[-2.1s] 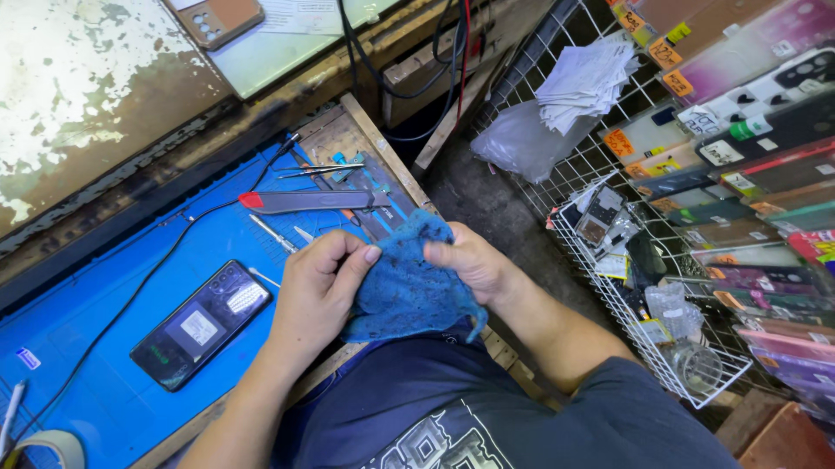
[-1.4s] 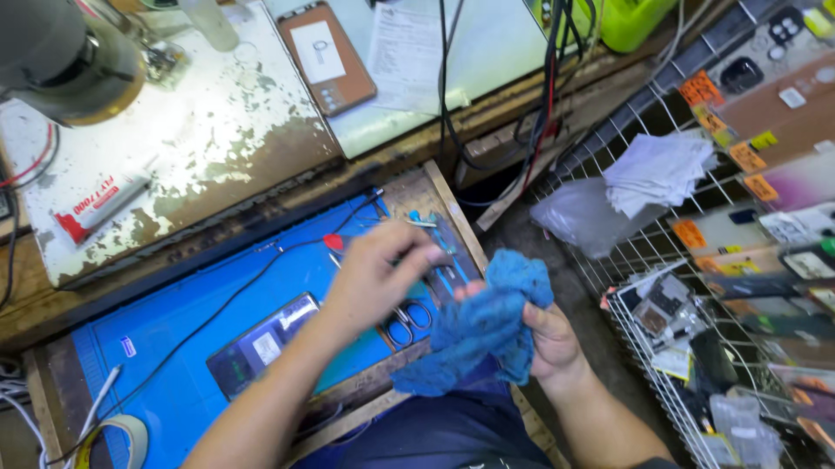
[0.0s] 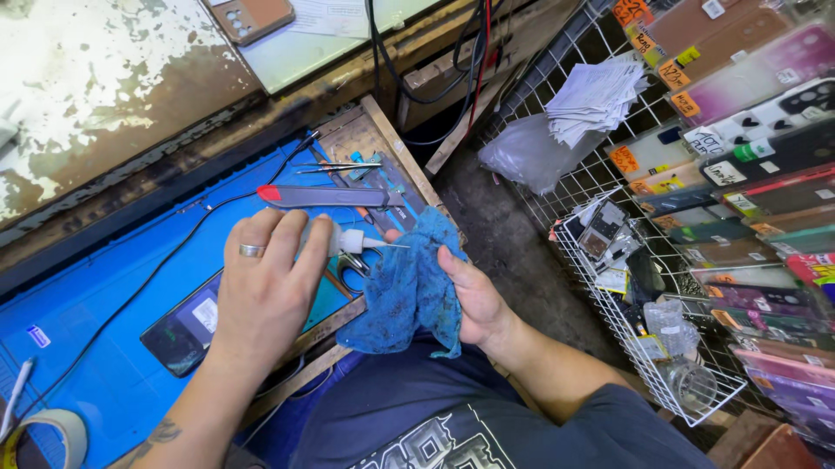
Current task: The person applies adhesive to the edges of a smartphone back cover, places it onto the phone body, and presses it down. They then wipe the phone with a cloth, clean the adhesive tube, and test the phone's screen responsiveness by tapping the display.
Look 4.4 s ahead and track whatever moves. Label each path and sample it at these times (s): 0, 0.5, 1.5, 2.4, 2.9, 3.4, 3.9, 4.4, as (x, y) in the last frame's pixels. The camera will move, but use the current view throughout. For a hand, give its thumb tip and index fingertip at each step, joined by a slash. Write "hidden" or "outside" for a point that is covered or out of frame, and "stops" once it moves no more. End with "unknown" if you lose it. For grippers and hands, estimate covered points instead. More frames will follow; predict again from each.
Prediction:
blue cleaning cloth: (410, 289) (403, 291) (410, 286) (388, 300) (364, 320) (372, 308) (299, 302) (268, 330)
black smartphone: (193, 326) (193, 326) (193, 326) (193, 326) (214, 320) (217, 332) (210, 346) (205, 347)
small translucent squeeze bottle: (329, 238) (322, 243) (273, 241) (168, 266) stops
left hand: (320, 257)/(323, 218) (304, 251)/(310, 224) (279, 262)/(255, 227) (198, 274)/(162, 251) (208, 344)/(172, 310) (202, 343)/(182, 329) (209, 366)/(195, 356) (211, 365)/(198, 358)
right hand: (444, 243)/(390, 236) (429, 249)/(382, 243) (433, 267)/(404, 247) (380, 295)/(374, 280) (360, 328)/(343, 307) (364, 331)/(350, 295) (308, 326)/(277, 313) (282, 341)/(250, 336)

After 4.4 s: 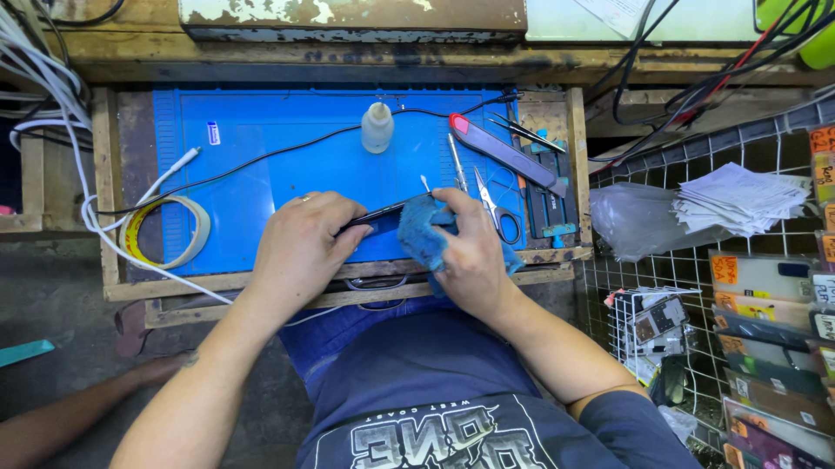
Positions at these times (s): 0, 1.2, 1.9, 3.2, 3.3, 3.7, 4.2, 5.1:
blue cleaning cloth: (427, 232) (479, 207) (474, 207) (478, 265) (479, 269) (480, 257) (475, 284) (468, 298)
black smartphone: (378, 214) (402, 219) (429, 271) (435, 265) (436, 266) (437, 268) (432, 254) (421, 237)
left hand: (368, 231)/(359, 219) (377, 220)/(375, 211) (379, 237)/(403, 247) (422, 241)/(421, 199) (423, 242)/(421, 201) (424, 245)/(425, 200) (417, 235)/(421, 198) (401, 214)/(416, 185)
right hand: (427, 248)/(416, 227) (440, 213)/(453, 180) (439, 225)/(450, 184) (445, 278)/(448, 248) (446, 283)/(449, 253) (445, 275)/(449, 243) (439, 298)/(447, 266) (446, 324)/(451, 273)

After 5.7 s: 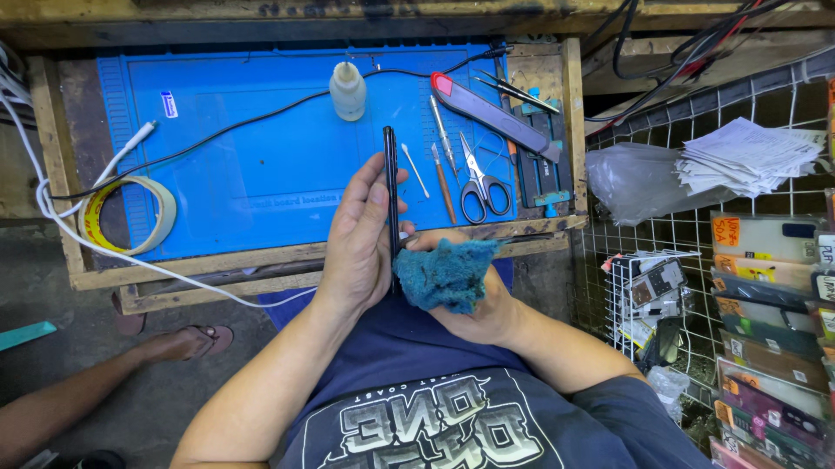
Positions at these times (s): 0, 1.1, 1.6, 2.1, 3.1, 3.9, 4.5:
blue cleaning cloth: (446, 274) (428, 292) (425, 287) (445, 240) (470, 209) (474, 195) (445, 195)
black smartphone: (391, 211) (374, 196) (362, 188) (387, 212) (401, 245) (353, 235) (346, 223)
left hand: (378, 187)/(385, 153) (338, 169)/(397, 168) (352, 179)/(361, 145) (388, 207)/(377, 151) (414, 256)/(416, 183) (319, 199)/(389, 172) (306, 186)/(360, 168)
right hand: (417, 296)/(419, 259) (411, 311)/(410, 256) (404, 299)/(404, 264) (422, 260)/(413, 238) (451, 227)/(442, 200) (455, 217)/(447, 181) (438, 221)/(424, 196)

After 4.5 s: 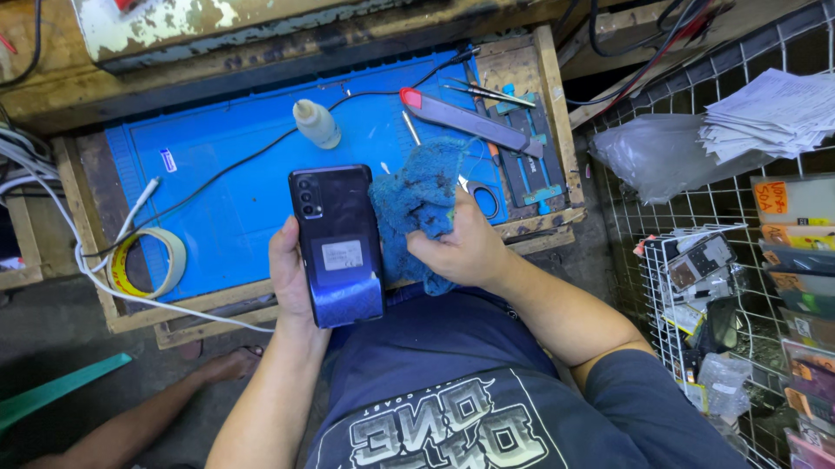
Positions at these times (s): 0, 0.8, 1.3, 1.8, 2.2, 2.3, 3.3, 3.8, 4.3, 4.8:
blue cleaning cloth: (417, 208) (419, 283) (380, 314) (451, 240) (447, 241) (447, 242) (465, 236) (451, 232) (446, 237) (454, 247)
black smartphone: (338, 245) (323, 218) (322, 212) (317, 227) (335, 206) (342, 206) (327, 225) stops
left hand: (288, 217)/(340, 193) (264, 193)/(324, 156) (265, 200)/(313, 159) (306, 205)/(301, 171) (360, 223)/(315, 185) (363, 224)/(317, 182) (418, 301)/(400, 256) (418, 267)/(404, 252) (431, 283)/(439, 261) (443, 246)/(445, 232)
right hand: (415, 234)/(397, 212) (415, 308)/(394, 293) (380, 337)/(377, 314) (446, 262)/(434, 217) (446, 260)/(432, 218) (446, 259)/(433, 218) (456, 278)/(444, 218) (455, 265)/(456, 193) (490, 249)/(502, 172) (478, 236)/(482, 190)

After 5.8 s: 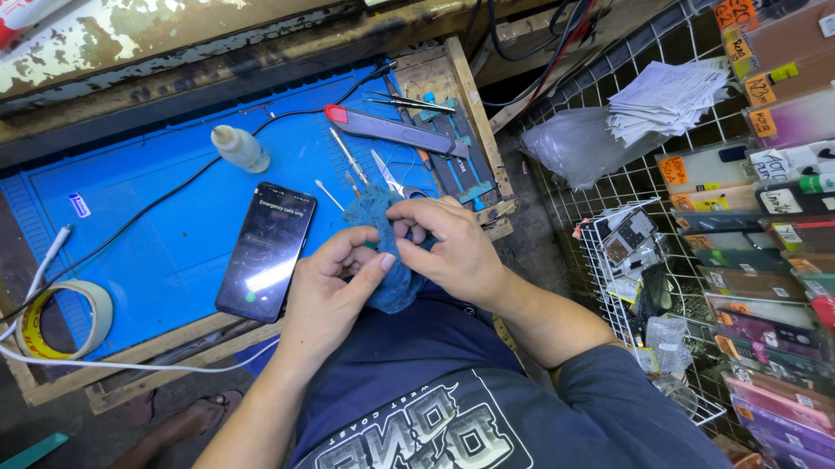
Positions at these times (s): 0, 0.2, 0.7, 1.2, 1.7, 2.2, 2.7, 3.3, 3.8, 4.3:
blue cleaning cloth: (386, 245) (387, 244) (393, 246) (386, 249) (394, 253) (386, 252) (391, 244) (406, 264) (443, 236) (440, 256)
left hand: (386, 260)/(384, 240) (389, 258)/(384, 249) (394, 253)/(394, 251) (374, 249)/(375, 242) (393, 259)/(383, 243) (370, 239)/(364, 235) (374, 249)/(377, 244) (397, 251)/(405, 229) (282, 287)/(208, 243) (281, 292)/(206, 237)
right hand: (396, 246)/(391, 217) (394, 248)/(396, 215) (402, 248)/(410, 226) (399, 250)/(409, 220) (402, 253)/(405, 208) (401, 252)/(411, 200) (434, 252)/(435, 229) (430, 269)/(426, 221) (454, 259)/(444, 245) (406, 297)/(427, 278)

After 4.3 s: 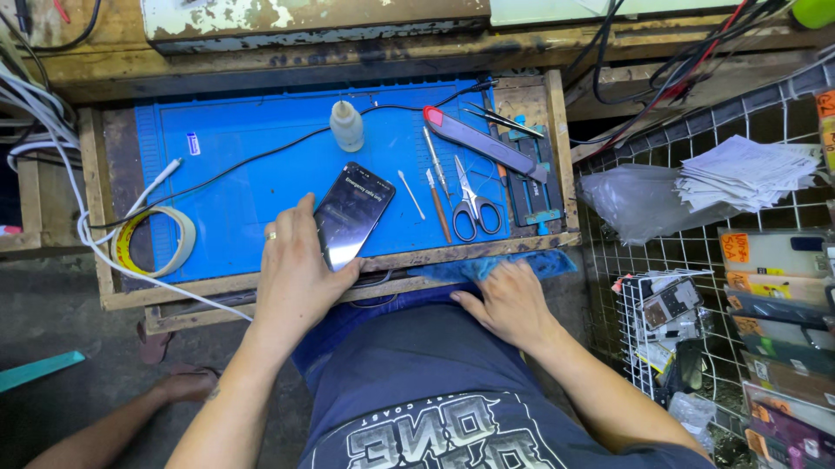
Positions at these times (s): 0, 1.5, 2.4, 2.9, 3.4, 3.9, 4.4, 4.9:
blue cleaning cloth: (502, 268) (523, 268) stops
black smartphone: (347, 216) (384, 230) (391, 232) (393, 229) (383, 237) (375, 248) (339, 224) (336, 220)
left hand: (353, 263)/(304, 195) (391, 284)/(387, 217) (416, 296)/(383, 217) (407, 278)/(363, 221) (337, 239)/(363, 230) (328, 247)/(386, 227) (292, 232)/(356, 207) (288, 231)/(348, 202)
right hand: (456, 299)/(479, 286) (401, 317)/(401, 244) (415, 309)/(424, 223) (437, 225)/(436, 197) (427, 220)/(420, 194) (414, 228)/(407, 201) (406, 264)/(402, 240) (378, 296)/(356, 285)

